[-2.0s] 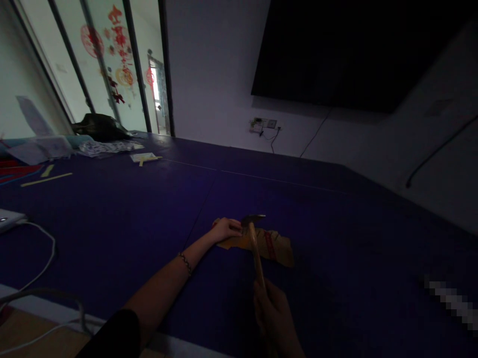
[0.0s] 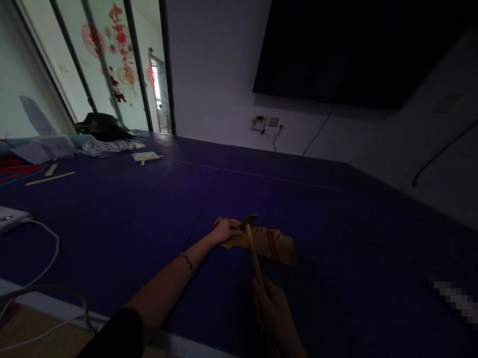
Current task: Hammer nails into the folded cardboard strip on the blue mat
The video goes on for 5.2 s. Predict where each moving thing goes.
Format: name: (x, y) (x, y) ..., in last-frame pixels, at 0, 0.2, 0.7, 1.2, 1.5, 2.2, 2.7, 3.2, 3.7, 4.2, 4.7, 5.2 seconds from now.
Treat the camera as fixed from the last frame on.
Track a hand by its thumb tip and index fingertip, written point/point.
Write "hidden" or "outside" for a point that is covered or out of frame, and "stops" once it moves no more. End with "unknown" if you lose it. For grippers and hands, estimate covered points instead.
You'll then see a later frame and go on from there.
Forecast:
wooden-handled hammer: (255, 262) (259, 261) (266, 260) (261, 260) (262, 260) (261, 260) (296, 247) (293, 263) (291, 262) (296, 258) (324, 247) (324, 245)
left hand: (243, 234)/(240, 238) (243, 234)/(242, 236) (247, 235)/(247, 232) (248, 234)/(248, 231) (248, 234)/(248, 231) (248, 234)/(248, 232) (247, 235)/(247, 233) (245, 236)/(246, 234) (246, 236)/(246, 234) (246, 236)/(247, 232) (245, 235)/(246, 224) (244, 234)/(246, 224)
right hand: (251, 277)/(253, 295) (255, 278)/(256, 295) (261, 276)/(260, 293) (255, 277)/(256, 294) (256, 275)/(256, 292) (256, 275)/(256, 293) (295, 267)/(291, 275) (298, 281)/(290, 285) (295, 280)/(289, 286) (300, 278)/(293, 283) (319, 257)/(320, 263) (321, 254)/(324, 257)

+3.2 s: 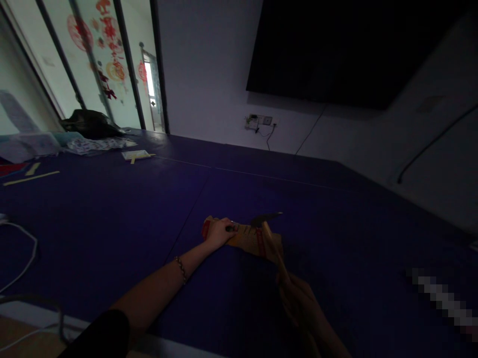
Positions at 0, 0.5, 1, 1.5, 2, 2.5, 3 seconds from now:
wooden-handled hammer: (279, 260) (277, 259) (283, 255) (311, 244) stops
left hand: (235, 234)/(236, 232) (236, 234)/(236, 232) (235, 234)/(237, 230) (235, 234)/(236, 222) stops
right hand: (283, 278)/(276, 282) (281, 277)/(275, 282) (285, 275)/(279, 279) (305, 254)/(307, 259) (309, 251)/(312, 253) (308, 249)/(313, 254) (310, 247)/(315, 250)

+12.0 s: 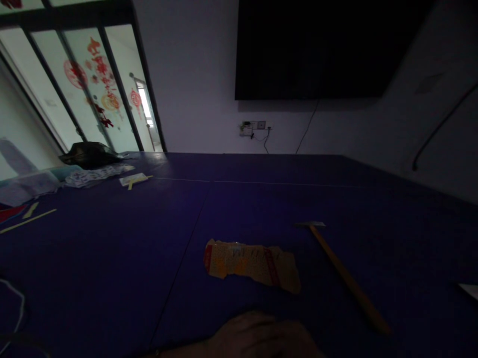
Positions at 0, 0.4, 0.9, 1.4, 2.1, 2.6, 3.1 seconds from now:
folded brown cardboard strip with red tape: (251, 264) (253, 264) (251, 264) (253, 269) (289, 279) (306, 277) (323, 275)
left hand: outside/(285, 345) (266, 355)/(264, 293) (261, 328)/(252, 279) (259, 320)/(244, 263) (292, 348)/(283, 274) unknown
right hand: (272, 349)/(264, 333) (296, 257)/(287, 249) (297, 259)/(285, 260) (282, 273)/(280, 290) (339, 271)/(337, 276) (340, 265)/(342, 275) (344, 265)/(345, 273)

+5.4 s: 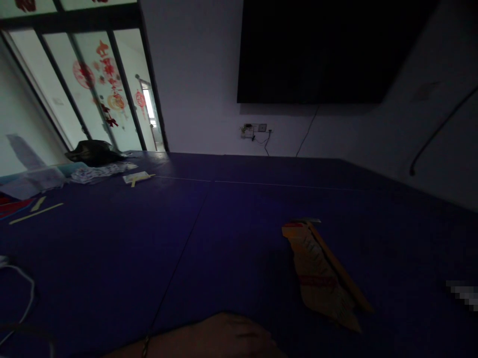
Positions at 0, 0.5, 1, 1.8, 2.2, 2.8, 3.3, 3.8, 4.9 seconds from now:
left hand: outside/(280, 354) outside/(276, 347) outside/(267, 329) (243, 340)/(269, 329) (245, 339)/(269, 325) stops

